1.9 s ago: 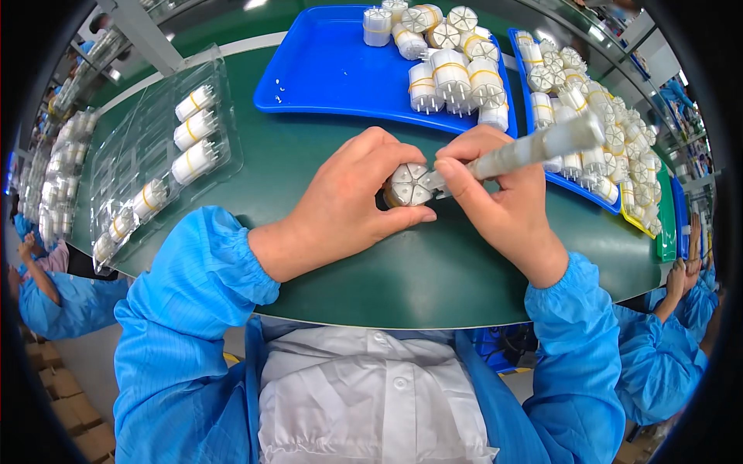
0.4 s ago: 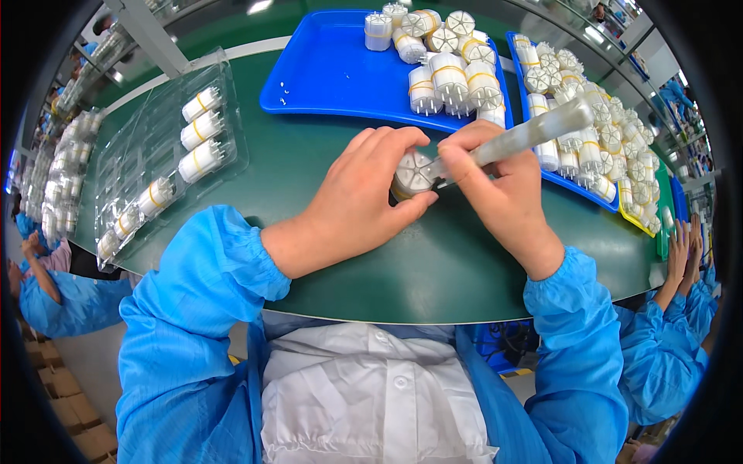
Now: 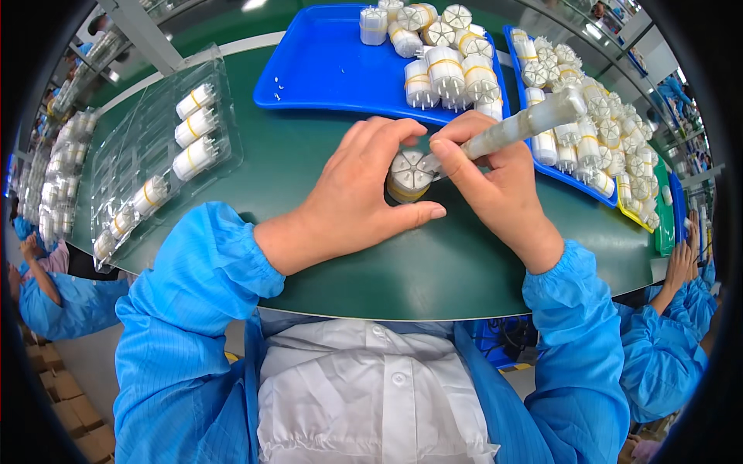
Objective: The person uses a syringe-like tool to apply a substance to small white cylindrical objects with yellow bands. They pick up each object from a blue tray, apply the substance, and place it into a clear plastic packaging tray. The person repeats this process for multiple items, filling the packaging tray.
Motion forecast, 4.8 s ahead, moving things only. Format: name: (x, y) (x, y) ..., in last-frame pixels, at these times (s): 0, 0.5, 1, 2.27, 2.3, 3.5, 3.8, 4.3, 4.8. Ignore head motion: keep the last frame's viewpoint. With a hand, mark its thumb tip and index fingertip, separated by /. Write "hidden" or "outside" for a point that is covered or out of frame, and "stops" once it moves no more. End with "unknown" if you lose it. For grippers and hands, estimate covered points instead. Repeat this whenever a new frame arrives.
syringe-like tool with taped handle: (511, 130) (510, 123) (548, 105) (535, 129) (534, 128) (532, 121) stops
white cylindrical bundle with yellow band: (410, 176) (411, 177) (323, 125) stops
white cylindrical bundle with yellow band: (446, 71) (446, 71) (446, 71) (424, 166) (424, 167) (427, 172) stops
left hand: (413, 195)/(421, 127) (413, 196)/(424, 126) (333, 129)/(341, 80) (427, 184)/(438, 137) (427, 185)/(438, 137) (433, 192)/(437, 127) (424, 189)/(429, 127) (423, 190)/(439, 129) (427, 193)/(440, 131)
right hand: (436, 147)/(439, 146) (437, 144)/(438, 143) (484, 107)/(481, 113) (457, 138)/(462, 140) (457, 139)/(462, 141) (459, 137)/(461, 137) stops

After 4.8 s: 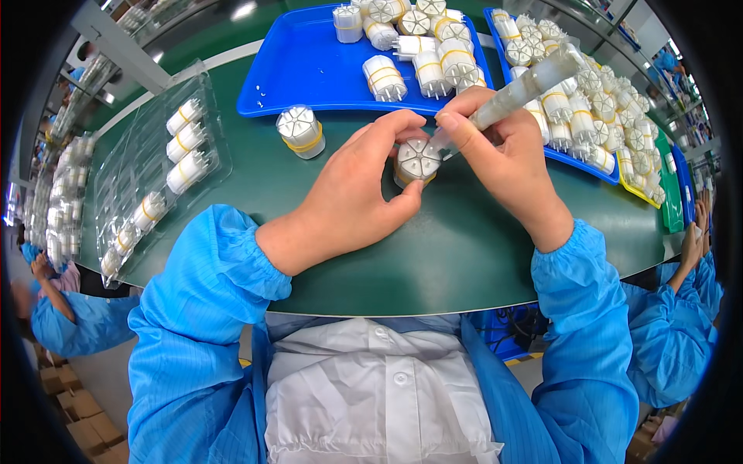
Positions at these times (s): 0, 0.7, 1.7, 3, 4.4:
syringe-like tool with taped handle: (511, 99) (492, 104) (462, 118) (468, 130) (457, 121)
white cylindrical bundle with yellow band: (416, 164) (325, 199) (264, 160) (180, 100) (180, 100)
left hand: (413, 185)/(420, 120) (310, 210)/(304, 138) (267, 144)/(277, 95) (196, 61)/(183, 68) (371, 90)/(412, 78)
right hand: (442, 120)/(444, 120) (431, 131)/(437, 130) (416, 150)/(425, 146) (424, 153)/(432, 154) (413, 152)/(423, 148)

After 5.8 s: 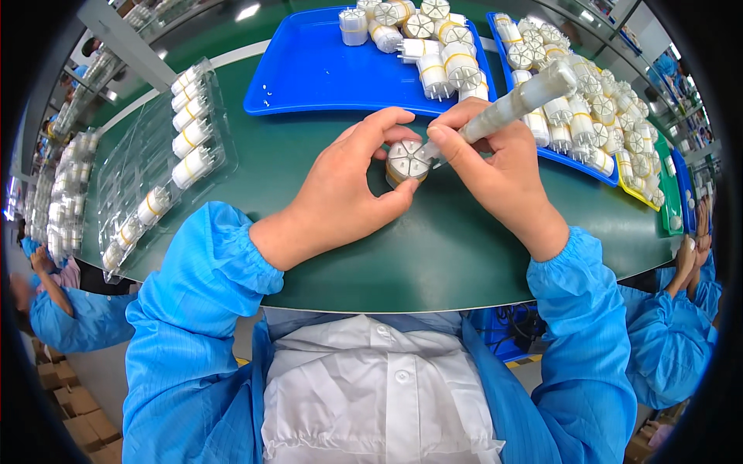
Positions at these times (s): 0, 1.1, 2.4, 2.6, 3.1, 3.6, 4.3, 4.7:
syringe-like tool with taped handle: (505, 111) (504, 110) (510, 99) (428, 157) (483, 122) (525, 116) (516, 113) (484, 119)
white cylindrical bundle with yellow band: (406, 165) (409, 164) (311, 127) stops
white cylindrical bundle with yellow band: (461, 65) (461, 65) (461, 65) (461, 65) (447, 61) (415, 163) (415, 167) (412, 170)
left hand: (411, 185)/(408, 116) (414, 192)/(410, 120) (321, 133)/(319, 92) (357, 92)/(381, 59) (439, 79)/(458, 40) (420, 191)/(421, 135) (419, 188)/(420, 143) (409, 193)/(416, 143)
right hand: (434, 133)/(439, 132) (434, 132)/(436, 132) (447, 119)/(449, 126) (402, 190)/(418, 187) (432, 151)/(437, 149) (450, 132)/(454, 136) (445, 134)/(450, 137) (434, 143)/(439, 144)

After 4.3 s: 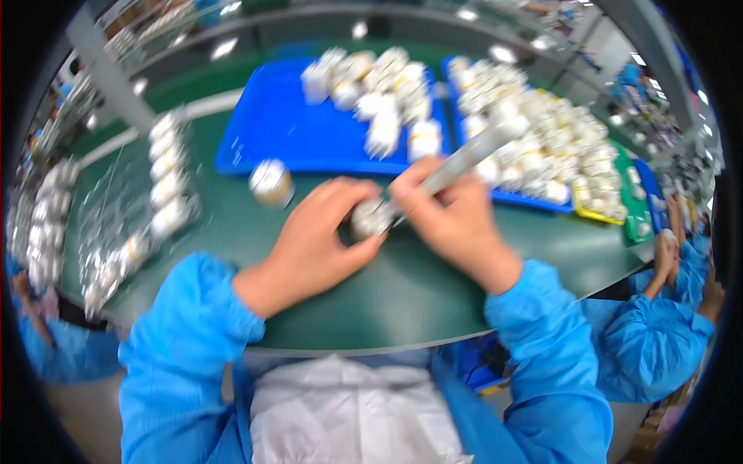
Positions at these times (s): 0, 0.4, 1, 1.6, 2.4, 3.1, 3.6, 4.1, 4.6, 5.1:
syringe-like tool with taped handle: (462, 161) (433, 169) (435, 172) (440, 169) (452, 162) (454, 169) (454, 164) (456, 161) stops
left hand: (375, 238)/(374, 197) (366, 242)/(370, 197) (372, 242)/(374, 198) (372, 242)/(374, 197) (375, 237)/(378, 194) (378, 233)/(385, 189) (379, 235)/(377, 175) stops
right hand: (396, 188)/(401, 189) (386, 196)/(391, 196) (384, 198)/(391, 194) (387, 197)/(394, 194) (395, 189)/(399, 189) (393, 193)/(398, 191) (394, 187)/(398, 187) (395, 184)/(400, 184) stops

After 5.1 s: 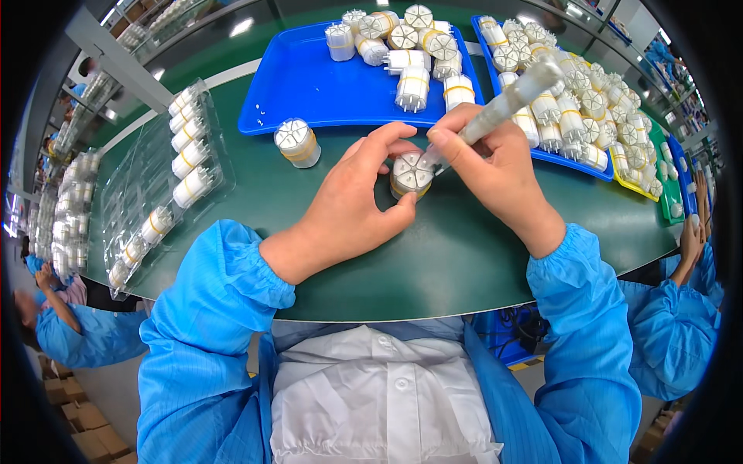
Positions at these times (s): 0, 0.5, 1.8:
syringe-like tool with taped handle: (497, 111) (495, 120) (472, 146)
white cylindrical bundle with yellow band: (297, 143) (297, 143) (154, 132)
white cylindrical bundle with yellow band: (411, 176) (345, 207) (158, 149)
left hand: (407, 199)/(410, 126) (350, 219)/(341, 151) (149, 105)/(142, 112)
right hand: (434, 135)/(435, 135) (433, 142)/(436, 142) (426, 159)/(434, 160)

